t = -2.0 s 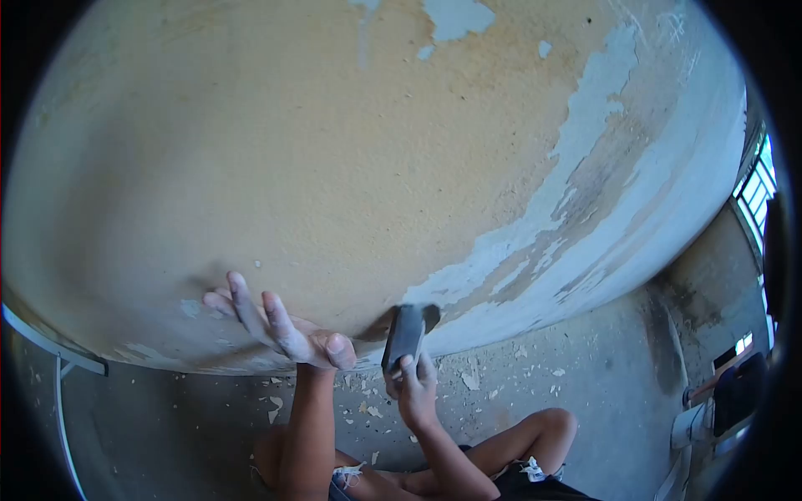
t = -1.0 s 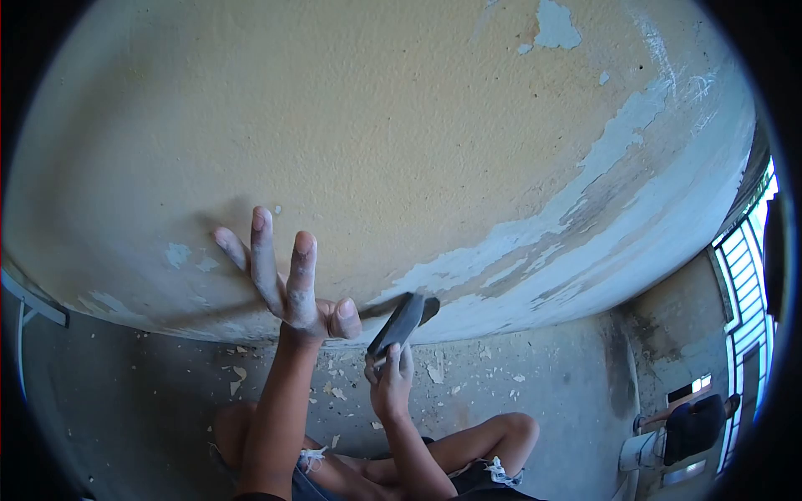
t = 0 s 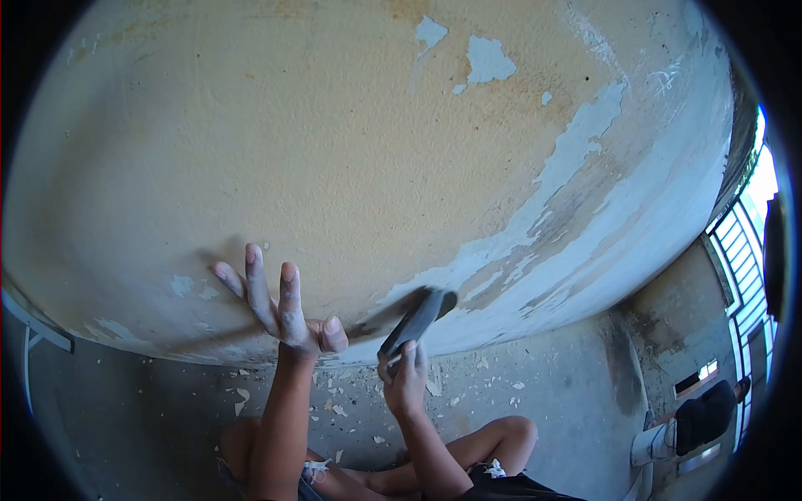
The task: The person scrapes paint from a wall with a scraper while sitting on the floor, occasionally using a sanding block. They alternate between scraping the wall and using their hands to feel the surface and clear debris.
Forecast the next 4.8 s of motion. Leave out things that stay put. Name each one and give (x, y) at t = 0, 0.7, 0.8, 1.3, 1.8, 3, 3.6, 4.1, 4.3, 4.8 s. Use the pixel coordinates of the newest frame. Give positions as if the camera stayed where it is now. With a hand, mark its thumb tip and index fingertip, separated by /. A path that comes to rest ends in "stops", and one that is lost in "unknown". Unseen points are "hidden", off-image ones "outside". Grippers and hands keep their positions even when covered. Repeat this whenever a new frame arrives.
dark folded sandpaper: (414, 322) (410, 328) (423, 316) (406, 332) (393, 350) (409, 328) (373, 367) (388, 354) (425, 322) (400, 339)
right hand: (410, 339)/(396, 341) (406, 346)/(395, 346) (416, 337)/(404, 334) (403, 348)/(392, 349) (396, 362)/(387, 363) (406, 347)/(395, 348) (374, 383)/(365, 386) (387, 369)/(375, 373) (424, 336)/(408, 335) (400, 352)/(388, 353)

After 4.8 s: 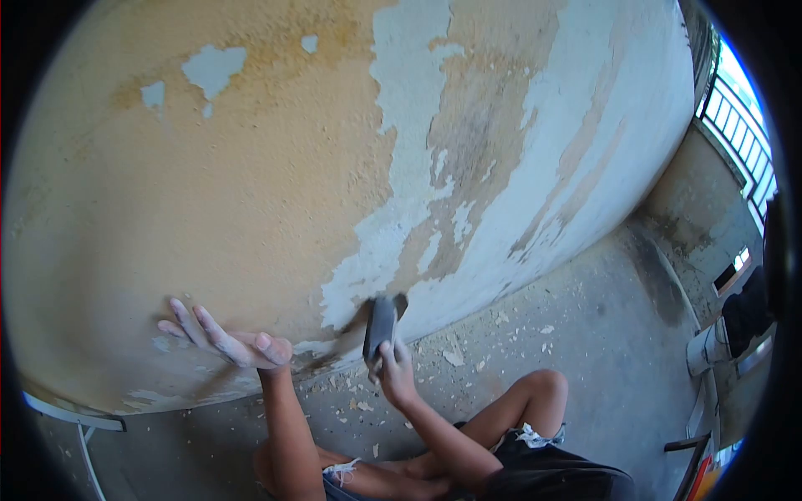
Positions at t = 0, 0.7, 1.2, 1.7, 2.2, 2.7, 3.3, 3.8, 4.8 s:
dark folded sandpaper: (381, 327) (397, 317) (425, 284) (442, 261) (441, 239) (424, 256) (402, 225) (428, 165) (379, 417)
right hand: (383, 340)/(374, 343) (400, 334)/(389, 338) (427, 303)/(413, 310) (442, 290)/(428, 299) (443, 268)/(427, 279) (428, 291)/(411, 299) (416, 266)/(396, 285) (448, 219)/(424, 242) (398, 434)/(397, 443)

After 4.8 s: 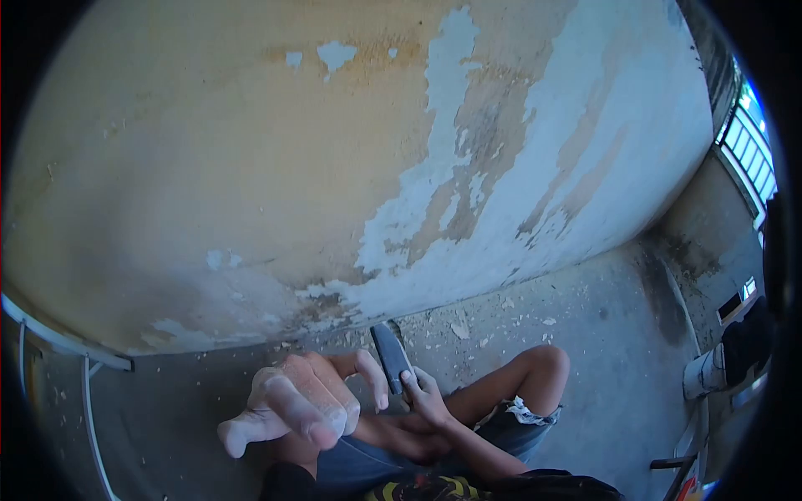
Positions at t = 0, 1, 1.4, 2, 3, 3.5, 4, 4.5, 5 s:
dark folded sandpaper: (391, 356) (388, 346) (315, 357) (330, 357) (343, 349) (344, 354) (352, 358) (361, 359) (361, 362)
wooden sanding block: hidden (395, 336) (396, 343) (373, 318) hidden hidden hidden hidden hidden
left hand: (220, 442)/(317, 445) (382, 349)/(384, 330) (313, 362)/(314, 341) (330, 356)/(331, 346) (343, 352)/(345, 343) (344, 354)/(346, 347) (349, 359)/(352, 349) (357, 358)/(361, 348) (353, 365)/(360, 352)
right hand: (405, 372)/(402, 385) (409, 347)/(411, 352) (406, 349)/(409, 340) (384, 315)/(394, 311) (531, 474)/(535, 477) (526, 477)/(530, 478) (490, 470)/(493, 470) (454, 482)/(456, 481) outside

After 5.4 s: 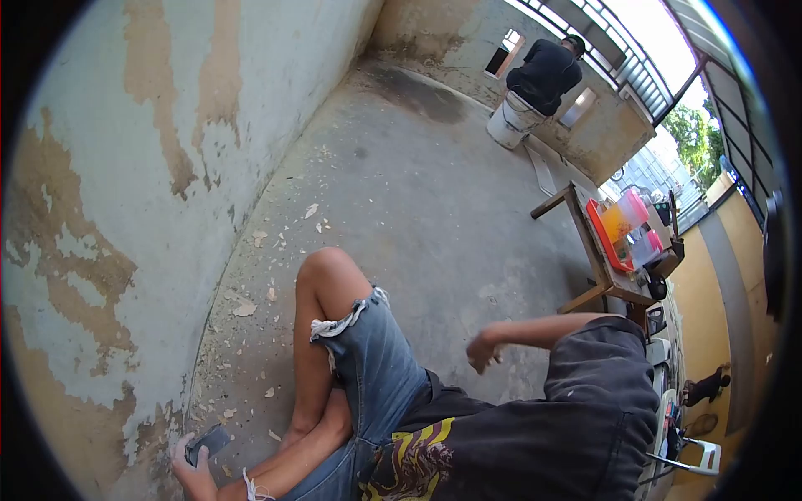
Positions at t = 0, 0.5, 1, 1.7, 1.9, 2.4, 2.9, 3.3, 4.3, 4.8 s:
dark folded sandpaper: (208, 443) (199, 423) (185, 412) (198, 413) (204, 412) (191, 410) (197, 406) (194, 396) (196, 420) (194, 427)
wooden sanding block: hidden (200, 332) (199, 354) (189, 382) (195, 397) (199, 398) (203, 402) (199, 395) hidden hidden
left hand: (203, 453)/(191, 439) (192, 431)/(185, 427) (171, 420)/(171, 416) (180, 428)/(182, 418) (182, 426)/(180, 415) (185, 419)/(170, 410) (194, 421)/(176, 408) (197, 423)/(175, 408) (187, 413)/(189, 409) (179, 414)/(192, 421)
right hand: (480, 376)/(478, 371) (174, 319)/(187, 333) (192, 339)/(197, 341) (197, 373)/(195, 363) (201, 382)/(199, 373) (210, 385)/(202, 371) (215, 393)/(206, 375) (210, 390)/(205, 380) (218, 418)/(223, 423) (219, 426)/(224, 429)

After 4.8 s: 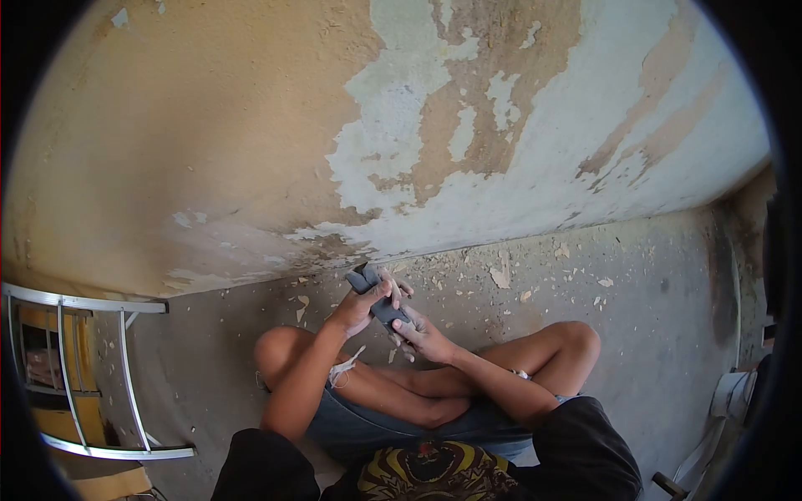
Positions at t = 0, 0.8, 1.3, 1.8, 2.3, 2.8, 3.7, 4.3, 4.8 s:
dark folded sandpaper: (378, 298) (423, 271) (443, 277) (421, 159) (410, 166) (424, 135) (410, 68) (398, 142) (412, 142)
wooden sanding block: hidden hidden hidden hidden hidden (444, 127) (439, 65) hidden hidden
left hand: (387, 284)/(385, 296) (342, 291)/(316, 240) unknown
right hand: (393, 322)/(389, 324) (432, 307)/(424, 293) (459, 312)/(452, 302) (436, 206)/(421, 207) (417, 191)/(404, 210) (429, 171)/(409, 199) (425, 120)/(408, 153) (417, 180)/(398, 195) (424, 176)/(401, 196)

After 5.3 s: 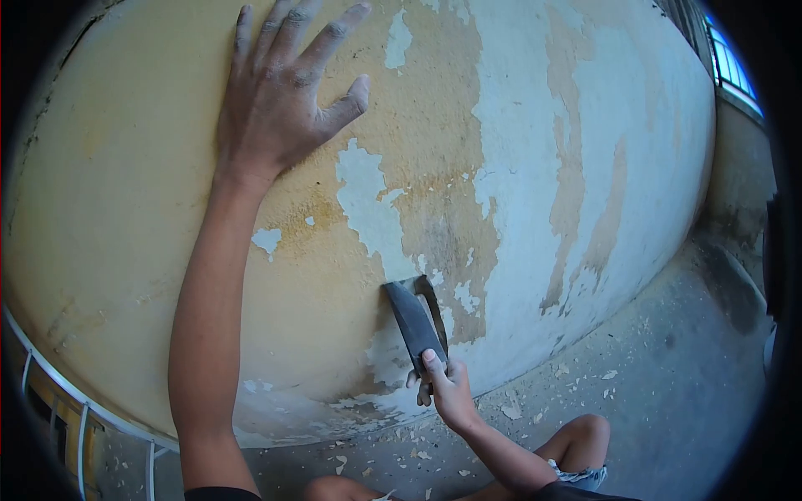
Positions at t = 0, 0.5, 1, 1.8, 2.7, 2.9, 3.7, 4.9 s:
dark folded sandpaper: (415, 323) (406, 309) (423, 302) (444, 317) (493, 229) (508, 115) (520, 147) (497, 253)
left hand: (366, 90)/(356, 7) (352, 73)/(369, 3) (345, 65)/outside stops
right hand: (428, 343)/(414, 355) (420, 335)/(405, 341) (444, 328)/(431, 348) (460, 328)/(444, 340) (509, 257)/(489, 286) (533, 145)/(503, 174) (543, 178)/(516, 209) (509, 279)/(493, 296)

